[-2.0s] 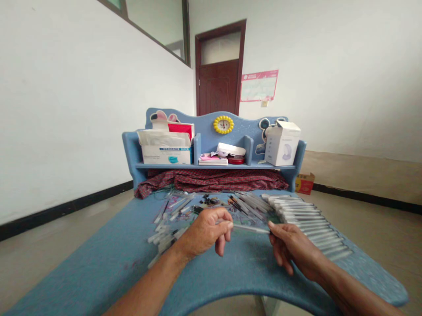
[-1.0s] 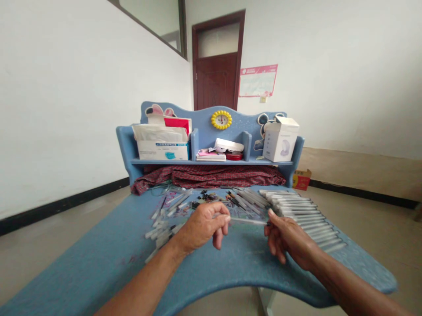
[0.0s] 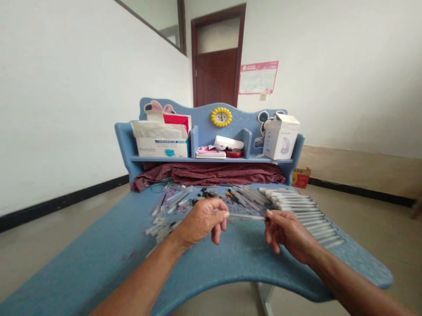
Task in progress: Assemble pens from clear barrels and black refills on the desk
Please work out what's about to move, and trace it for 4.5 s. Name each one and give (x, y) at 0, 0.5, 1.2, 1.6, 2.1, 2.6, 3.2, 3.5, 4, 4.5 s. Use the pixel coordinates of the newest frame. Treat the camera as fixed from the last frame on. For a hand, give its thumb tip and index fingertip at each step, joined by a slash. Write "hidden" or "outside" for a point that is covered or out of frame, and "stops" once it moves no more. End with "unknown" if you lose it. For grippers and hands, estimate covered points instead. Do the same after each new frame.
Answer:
clear pen barrel: (246, 217) (241, 210) (207, 178) (200, 175) (197, 174) (213, 184) (225, 192) (225, 198) (228, 199) (229, 199)
small black pen tip: hidden hidden hidden hidden hidden (232, 187) (246, 189) (245, 196) (248, 197) (251, 197)
left hand: (230, 215)/(227, 220) (225, 208)/(220, 214) (194, 187)/(190, 192) (188, 185)/(187, 188) (186, 185)/(186, 188) (199, 192)/(196, 195) (208, 196)/(206, 201) (209, 198)/(207, 205) (212, 199)/(208, 207) (213, 200)/(209, 207)
right hand: (266, 212)/(269, 227) (263, 209)/(266, 214) (225, 200)/(228, 198) (215, 208)/(219, 211) (211, 200)/(211, 200) (230, 193)/(235, 189) (247, 193)/(247, 193) (249, 199)/(248, 201) (248, 201)/(249, 199) (250, 195)/(251, 205)

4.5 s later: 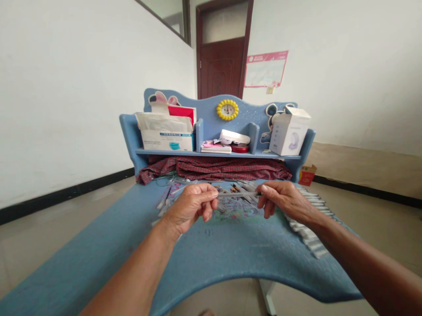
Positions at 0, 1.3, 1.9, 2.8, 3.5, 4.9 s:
clear pen barrel: (236, 194) (238, 198) (239, 202) (239, 224) stops
left hand: (219, 194)/(215, 201) (221, 197)/(218, 202) (224, 199)/(221, 205) (239, 210)/(231, 226) (233, 198)/(236, 218) (235, 206)/(236, 221)
right hand: (259, 190)/(258, 201) (260, 200)/(261, 209) (255, 204)/(254, 207) (247, 229)/(248, 234) (249, 229)/(251, 237) (246, 231)/(250, 241)

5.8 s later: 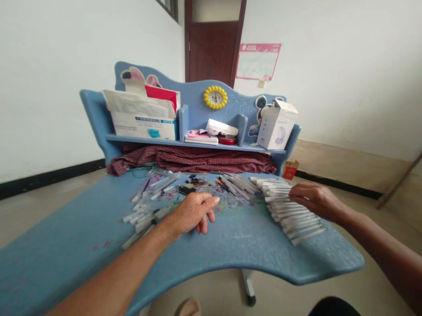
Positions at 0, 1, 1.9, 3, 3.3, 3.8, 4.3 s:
left hand: (220, 199)/(216, 213) (204, 187)/(202, 198) (200, 194)/(207, 185) (199, 198)/(203, 198) (196, 198)/(200, 198) (196, 199)/(200, 200) (200, 204)/(203, 206)

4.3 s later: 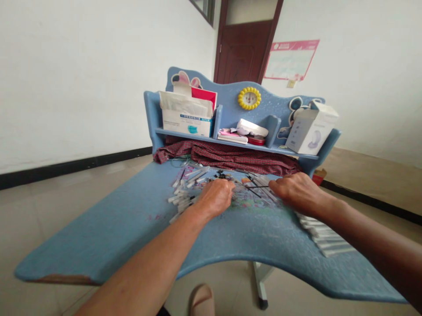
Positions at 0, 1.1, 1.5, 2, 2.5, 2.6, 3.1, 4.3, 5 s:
clear pen barrel: hidden (223, 167) (225, 170) (234, 182) (237, 182) (237, 183) (242, 187) (245, 190) (247, 192)
black pen refill: (259, 187) (252, 192) (252, 192) (252, 192) (252, 192) (252, 192) hidden hidden hidden
black pen refill: hidden hidden hidden (244, 171) (246, 179) (246, 180) (249, 187) (252, 191) (253, 192)
left hand: (230, 194)/(232, 197) (222, 173)/(225, 175) (222, 177)/(225, 178) (234, 186)/(236, 188) (236, 189)/(237, 190) (236, 189)/(237, 191) (238, 195)/(238, 200) (240, 199)/(239, 204) (241, 200)/(240, 205)
right hand: (281, 188)/(278, 192) (243, 182)/(250, 175) (244, 176)/(245, 176) (249, 181)/(251, 179) (251, 185)/(250, 183) (250, 185)/(250, 184) (254, 193)/(252, 191) (255, 192)/(258, 198) (256, 192)/(263, 204)

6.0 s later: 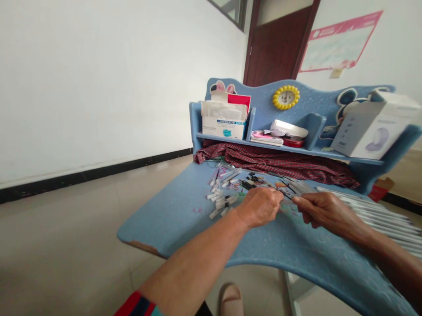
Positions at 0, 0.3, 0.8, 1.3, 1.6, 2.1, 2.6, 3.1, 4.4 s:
clear pen barrel: (284, 195) (284, 196) (276, 193) (275, 198) (280, 194) (283, 184) (284, 184) (284, 186) (276, 195)
left hand: (278, 205)/(278, 208) (275, 203)/(278, 204) (276, 195)/(272, 186) (225, 184)/(225, 183) (229, 183)/(230, 184) (262, 186)/(257, 183) (262, 183)/(260, 181) (266, 181)/(263, 184) (268, 178)/(263, 184)
right hand: (292, 201)/(305, 219) (288, 195)/(300, 218) (287, 194)/(292, 208) (292, 195)/(298, 207) (299, 191)/(304, 204) (308, 185)/(309, 197) (308, 186)/(309, 197) (305, 189)/(308, 202) (288, 207)/(293, 222)

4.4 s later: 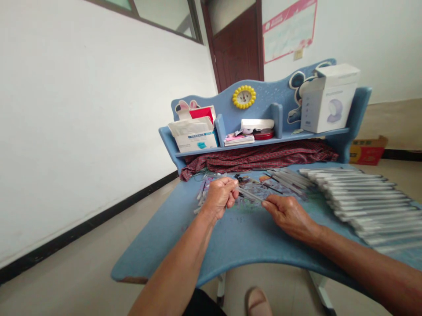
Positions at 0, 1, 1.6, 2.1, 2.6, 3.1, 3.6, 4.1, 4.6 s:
clear pen barrel: (251, 196) (285, 182) hidden hidden hidden hidden hidden hidden hidden
left hand: (240, 181)/(237, 188) (245, 179)/(245, 188) (215, 173)/(216, 177) (221, 188)/(223, 190) (212, 190)/(216, 189) (210, 195)/(215, 197) (206, 190)/(210, 190) (214, 192)/(215, 189) unknown
right hand: (265, 204)/(272, 216) (299, 184)/(295, 185) (361, 176)/(349, 176) (299, 188)/(297, 191) (263, 193)/(264, 196) (251, 195)/(254, 196) (250, 196)/(252, 195) (255, 197)/(254, 197) (259, 199)/(259, 204)

